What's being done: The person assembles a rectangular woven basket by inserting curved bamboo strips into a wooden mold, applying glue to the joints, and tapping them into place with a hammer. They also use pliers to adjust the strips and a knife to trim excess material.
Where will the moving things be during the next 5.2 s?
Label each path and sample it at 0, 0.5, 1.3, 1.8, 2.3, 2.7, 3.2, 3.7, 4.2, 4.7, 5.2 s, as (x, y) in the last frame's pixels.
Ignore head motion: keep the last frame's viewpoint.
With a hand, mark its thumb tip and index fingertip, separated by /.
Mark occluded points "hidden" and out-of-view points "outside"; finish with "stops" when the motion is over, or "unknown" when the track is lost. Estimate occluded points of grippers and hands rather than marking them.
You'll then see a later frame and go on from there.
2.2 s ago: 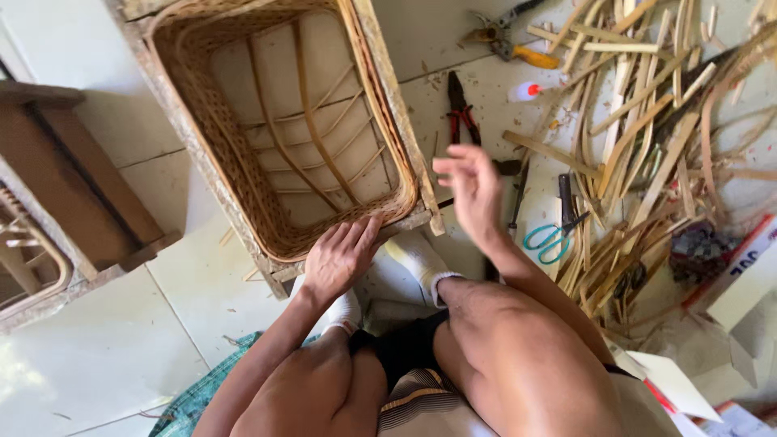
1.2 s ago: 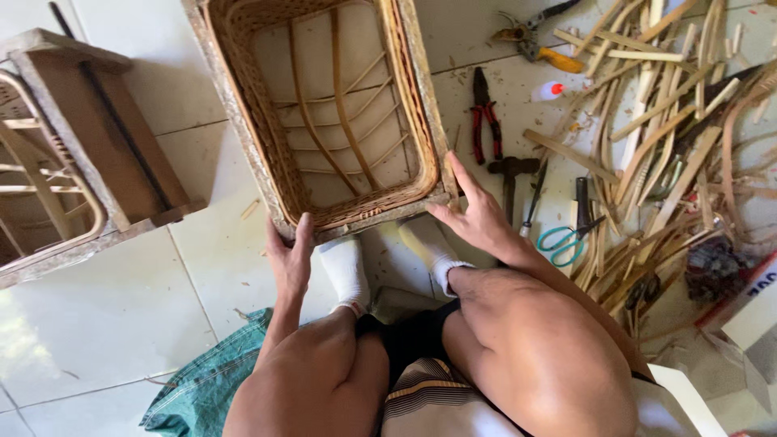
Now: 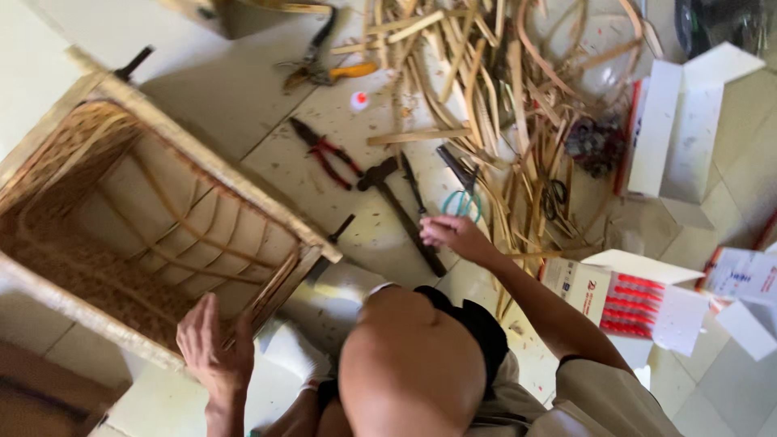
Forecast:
long bamboo strip: hidden hidden hidden hidden outside outside outside (145, 288) (291, 161) (341, 249) (385, 382)
left hand: (244, 313)/(208, 299) (270, 327)/(239, 310) outside outside outside outside outside outside outside/(280, 434) outside outside
right hand: (430, 227)/(424, 226) (457, 217)/(462, 204) (284, 139)/(275, 135) (296, 156)/(290, 151) (276, 173)/(271, 171) (275, 168)/(270, 165) (226, 205)/(221, 196) outside outside outside (255, 139)/(197, 65)

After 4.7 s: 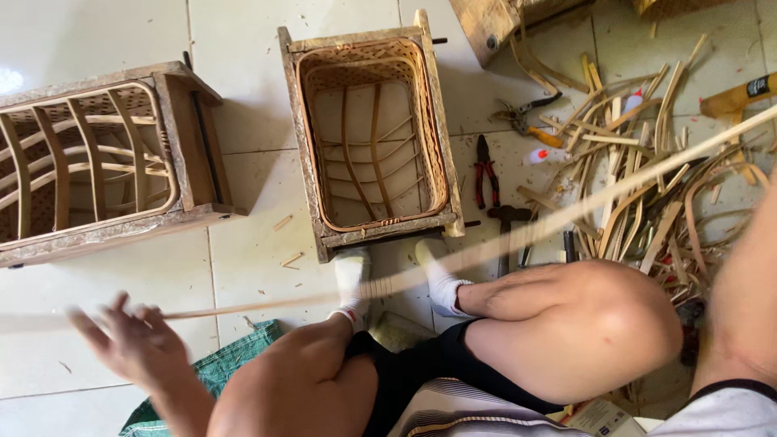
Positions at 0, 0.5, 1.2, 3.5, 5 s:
long bamboo strip: (467, 257) (431, 374) (386, 260) (383, 288) (378, 299)
left hand: (101, 314)/(69, 309) (259, 204)/(249, 170) (325, 145)/(304, 95) unknown
right hand: (737, 34)/outside (513, 145)/(516, 90) (434, 108)/(446, 71) (417, 150)/(424, 110) (410, 115)/(433, 86)

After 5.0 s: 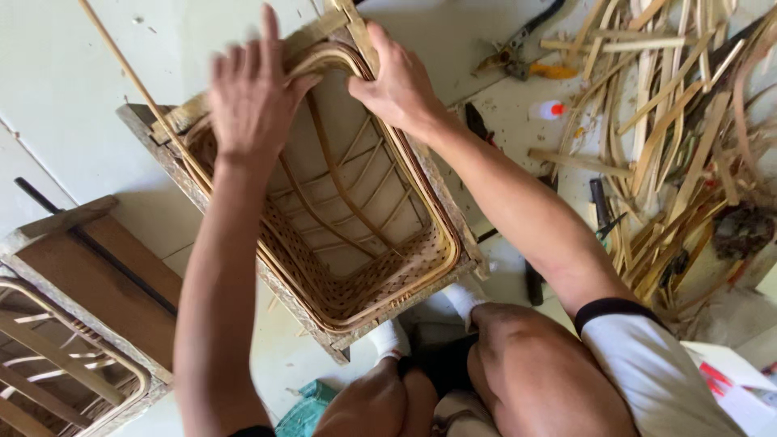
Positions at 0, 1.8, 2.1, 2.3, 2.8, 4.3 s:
long bamboo strip: (395, 295) (396, 281) (397, 281) (400, 281) (401, 279) (395, 292)
left hand: (311, 76)/(260, 13) (227, 179)/(176, 141) (231, 171)/(173, 138) (224, 152)/(144, 136) (217, 162)/(166, 140) (226, 142)/(192, 121)

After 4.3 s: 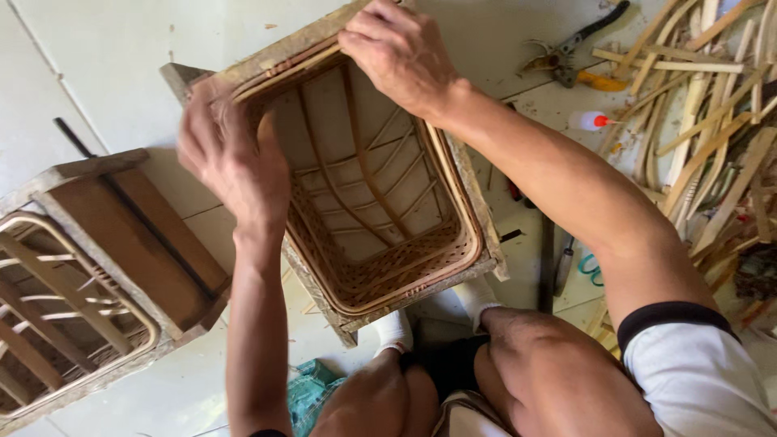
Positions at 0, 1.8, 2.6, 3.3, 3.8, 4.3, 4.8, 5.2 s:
yellow and black pruning shears: (562, 63) (562, 41) (363, 135) (353, 127) (356, 112) (359, 108) (527, 44) (515, 49)
left hand: (263, 116)/(234, 91) (270, 80)/(275, 75) (284, 76)/(295, 56) (286, 85)/(301, 64) (290, 76)/(304, 54) (293, 73)/(301, 47) (305, 73)/(317, 50) (323, 84)/(309, 71)
right hand: (349, 40)/(346, 37) (581, 82)/(590, 15) (372, 174)/(384, 166) (358, 163)/(361, 140) (356, 149)/(364, 136) (357, 141)/(357, 134) (519, 71)/(554, 28) (405, 84)/(398, 87)

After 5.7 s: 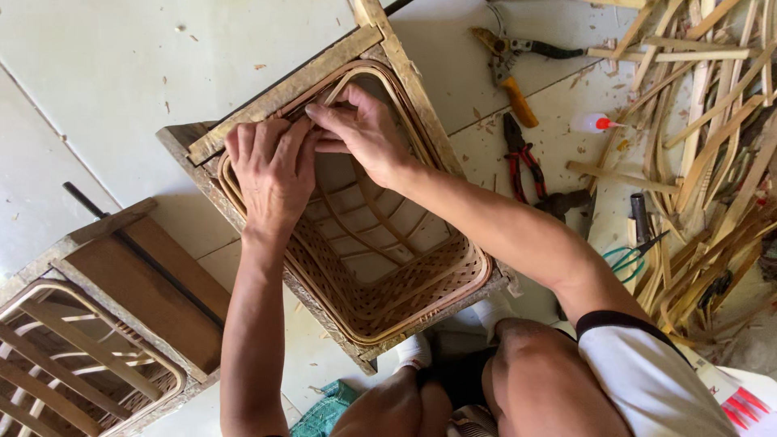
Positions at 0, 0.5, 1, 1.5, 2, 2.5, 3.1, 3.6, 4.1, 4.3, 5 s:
dark metal hammer: (560, 212) (560, 212) (560, 212) (560, 212) (560, 212) (560, 212) (611, 252) (552, 307) (440, 331) (479, 315) (570, 257)
left hand: (310, 134)/(303, 118) (310, 136)/(308, 129) (324, 125)/(314, 119) (319, 124)/(309, 122) (319, 128)/(304, 132) (296, 139)/(293, 134) (297, 126)/(292, 122) (296, 120)/(301, 116) unknown
right hand: (320, 113)/(323, 111) (321, 117)/(326, 111) (320, 115)/(322, 109) (452, 193)/(467, 142) (495, 261)/(498, 260) (511, 243)/(501, 231) (589, 229)/(596, 217) (523, 310)/(511, 282) (417, 355)/(398, 323) (462, 310)/(453, 291) (510, 259)/(512, 242)

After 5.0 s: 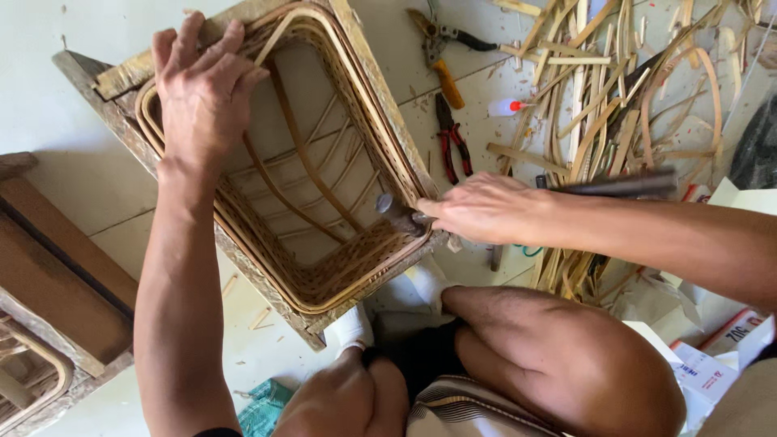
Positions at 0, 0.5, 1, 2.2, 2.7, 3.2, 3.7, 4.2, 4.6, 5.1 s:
long bamboo strip: (370, 274) (352, 284) (354, 281) (371, 263) (367, 269) (362, 285) stops
dark metal hammer: (492, 200) (374, 263) (378, 255) (469, 220) (480, 198) stops
left hand: (256, 74)/(247, 72) (254, 70)/(247, 72) (253, 70)/(243, 73) (248, 72)/(239, 72) (249, 84)/(237, 78) (239, 97)/(227, 97) (220, 86)/(215, 86) (222, 88)/(213, 86) (213, 83)/(212, 82) (209, 82)/(204, 57)
right hand: (440, 220)/(441, 210) (348, 273)/(337, 252) (352, 264)/(342, 247) (467, 214)/(467, 203) (271, 236)/(277, 220) (218, 255)/(224, 248) (230, 205)/(222, 195) (347, 135)/(321, 120) (342, 140)/(317, 129) (343, 136)/(322, 123)

